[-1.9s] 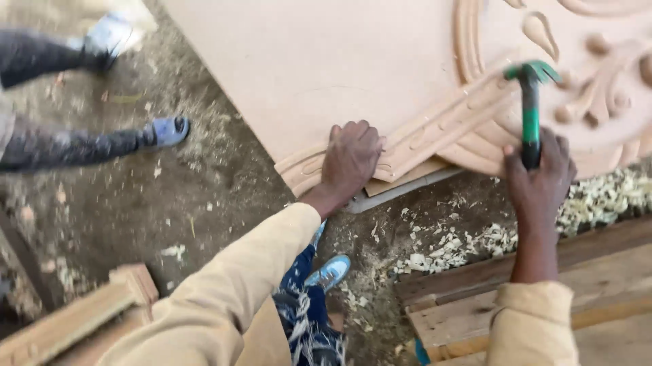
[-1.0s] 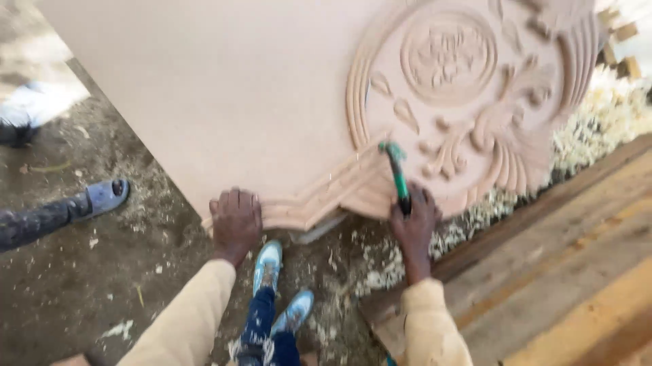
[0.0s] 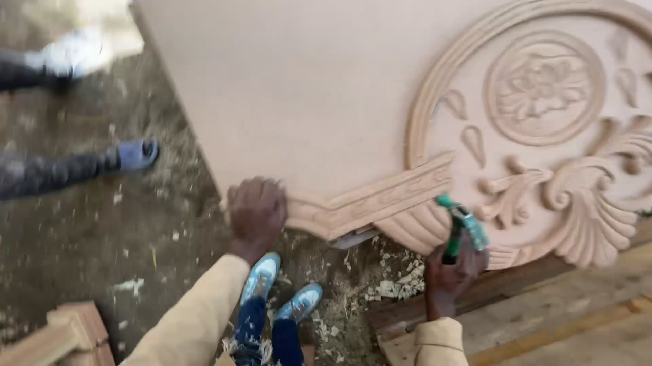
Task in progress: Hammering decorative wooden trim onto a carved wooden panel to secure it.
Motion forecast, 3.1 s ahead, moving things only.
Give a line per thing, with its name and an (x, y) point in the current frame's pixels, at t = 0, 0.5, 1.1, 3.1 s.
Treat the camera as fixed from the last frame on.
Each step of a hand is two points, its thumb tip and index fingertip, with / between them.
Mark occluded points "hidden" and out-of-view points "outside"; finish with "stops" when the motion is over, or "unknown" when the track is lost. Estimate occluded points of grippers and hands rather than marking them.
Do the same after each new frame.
green claw hammer: (457, 229) (464, 215) (406, 277) (343, 273)
left hand: (280, 191)/(272, 199) (282, 181)/(276, 186) (291, 180)/(280, 184) (266, 184)/(261, 188)
right hand: (450, 248)/(460, 231) (449, 244)/(462, 228) (376, 300)/(380, 305) (344, 312)/(337, 326)

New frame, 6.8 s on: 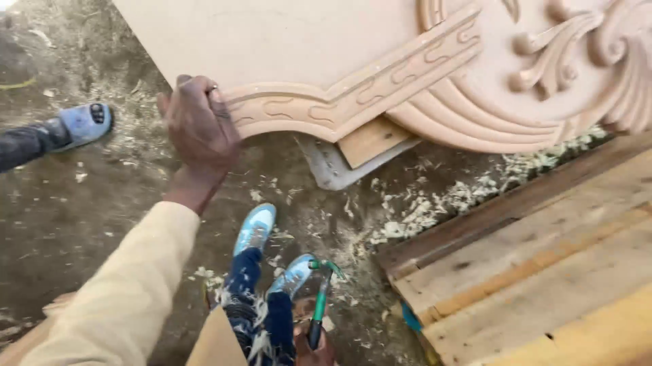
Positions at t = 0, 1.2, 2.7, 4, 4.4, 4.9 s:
green claw hammer: (322, 295) (316, 223) (264, 173) (385, 280) (301, 134) (358, 186)
left hand: (220, 96)/(222, 88) (246, 120)/(249, 107) (212, 54)/(195, 67) (203, 48)/(197, 65) (191, 70)/(201, 82) (209, 62)/(209, 72)
right hand: (300, 329)/(303, 336) (317, 290)/(312, 280) (275, 245)/(291, 201) (310, 302)/(317, 247) (313, 216)/(325, 213) (350, 242)/(350, 242)

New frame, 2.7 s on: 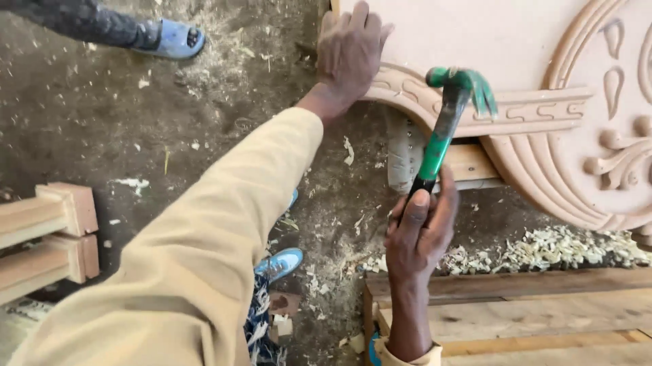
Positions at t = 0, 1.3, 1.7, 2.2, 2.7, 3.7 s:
green claw hammer: (443, 130) (567, 237) (470, 117) (456, 190) (497, 178) (354, 335)
left hand: (394, 30)/(374, 33) (392, 22)/(373, 33) (378, 33)/(373, 47) (382, 36)/(373, 44) (346, 45)/(345, 53) (356, 349)/(348, 361)
right hand: (426, 191)/(439, 165) (495, 231)/(474, 204) (449, 187)/(435, 195) (433, 232)/(418, 237) (450, 211)/(444, 200) (327, 350)/(319, 354)

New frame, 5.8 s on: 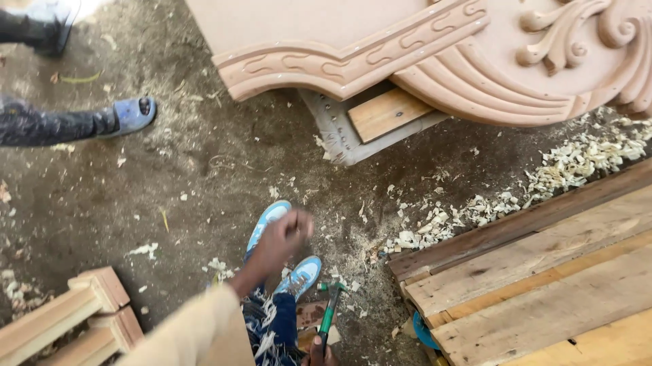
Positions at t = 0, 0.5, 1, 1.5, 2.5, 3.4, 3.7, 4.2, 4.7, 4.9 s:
green claw hammer: hidden (342, 256) (382, 84) (359, 88) (468, 28) (518, 7) outside outside (535, 2) outside
long metal nail: hidden hidden hidden hidden hidden outside outside outside outside (354, 3)
left hand: (310, 226)/(311, 233) (354, 58)/(355, 62) (351, 62)/(350, 71) (351, 65)/(350, 72) (315, 30)/(326, 20) (335, 79)/(352, 68) outside/(472, 3) outside outside (364, 14)/(367, 26)

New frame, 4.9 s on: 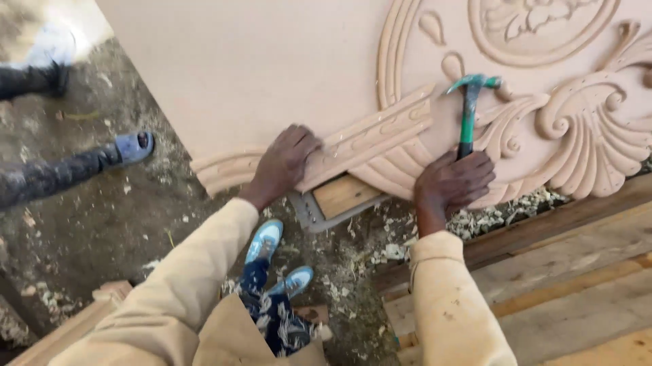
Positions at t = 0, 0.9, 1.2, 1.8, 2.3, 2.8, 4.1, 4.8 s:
green claw hammer: (469, 114) (362, 188) (354, 185) (336, 203) (379, 207) (330, 208) (329, 195) (374, 210)
long metal nail: (312, 104) (334, 128) (336, 132) (340, 142) (326, 142) (312, 142) hidden hidden
left hand: (313, 140)/(318, 142) (294, 140)/(311, 144) (300, 140)/(314, 145) (311, 144)/(320, 141) (297, 143)/(304, 140) (285, 148)/(292, 149) (288, 150)/(291, 150) (289, 158)/(296, 159)
right hand: (458, 148)/(475, 157) (344, 239)/(345, 227) (337, 239)/(343, 224) (342, 231)/(353, 221) (366, 237)/(367, 241) (326, 251)/(324, 246) (324, 241)/(327, 248) (362, 261)/(356, 259)

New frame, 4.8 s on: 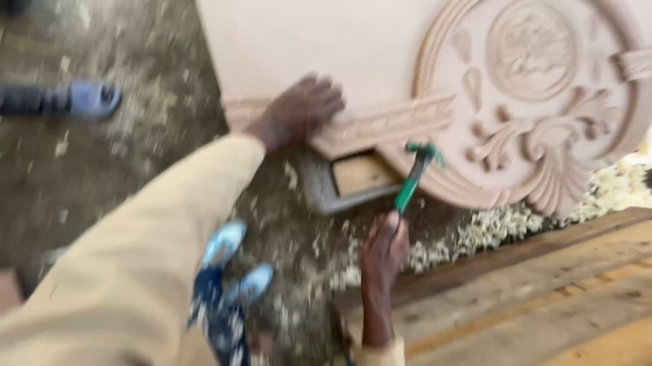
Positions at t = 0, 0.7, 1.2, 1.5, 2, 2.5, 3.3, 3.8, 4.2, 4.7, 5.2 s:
green claw hammer: (413, 180) (356, 172) (355, 193) (350, 206) (353, 194) (336, 197) (363, 276) (352, 268) (424, 199) (472, 156) (437, 202)
long metal nail: hidden (335, 136) (324, 146) (324, 147) (325, 148) (325, 153) (320, 145) (381, 137) (393, 139) (393, 132) hidden
left hand: (328, 123)/(336, 125) (330, 124)/(330, 127) (328, 124)/(330, 124) (315, 132)/(318, 132) (314, 146)/(317, 141) (312, 147)/(317, 146) (307, 137)/(315, 134) (362, 127)/(367, 133) (384, 130)/(385, 132) (384, 127)/(380, 131) (383, 144)/(380, 141)
right hand: (397, 230)/(381, 235) (352, 216)/(340, 227) (351, 227)/(341, 236) (343, 248)/(324, 262) (339, 247)/(327, 250) (332, 243)/(322, 246) (354, 303)/(335, 318) (344, 306)/(327, 313) (410, 244)/(390, 243) (446, 207)/(421, 213) (410, 218)/(401, 226)

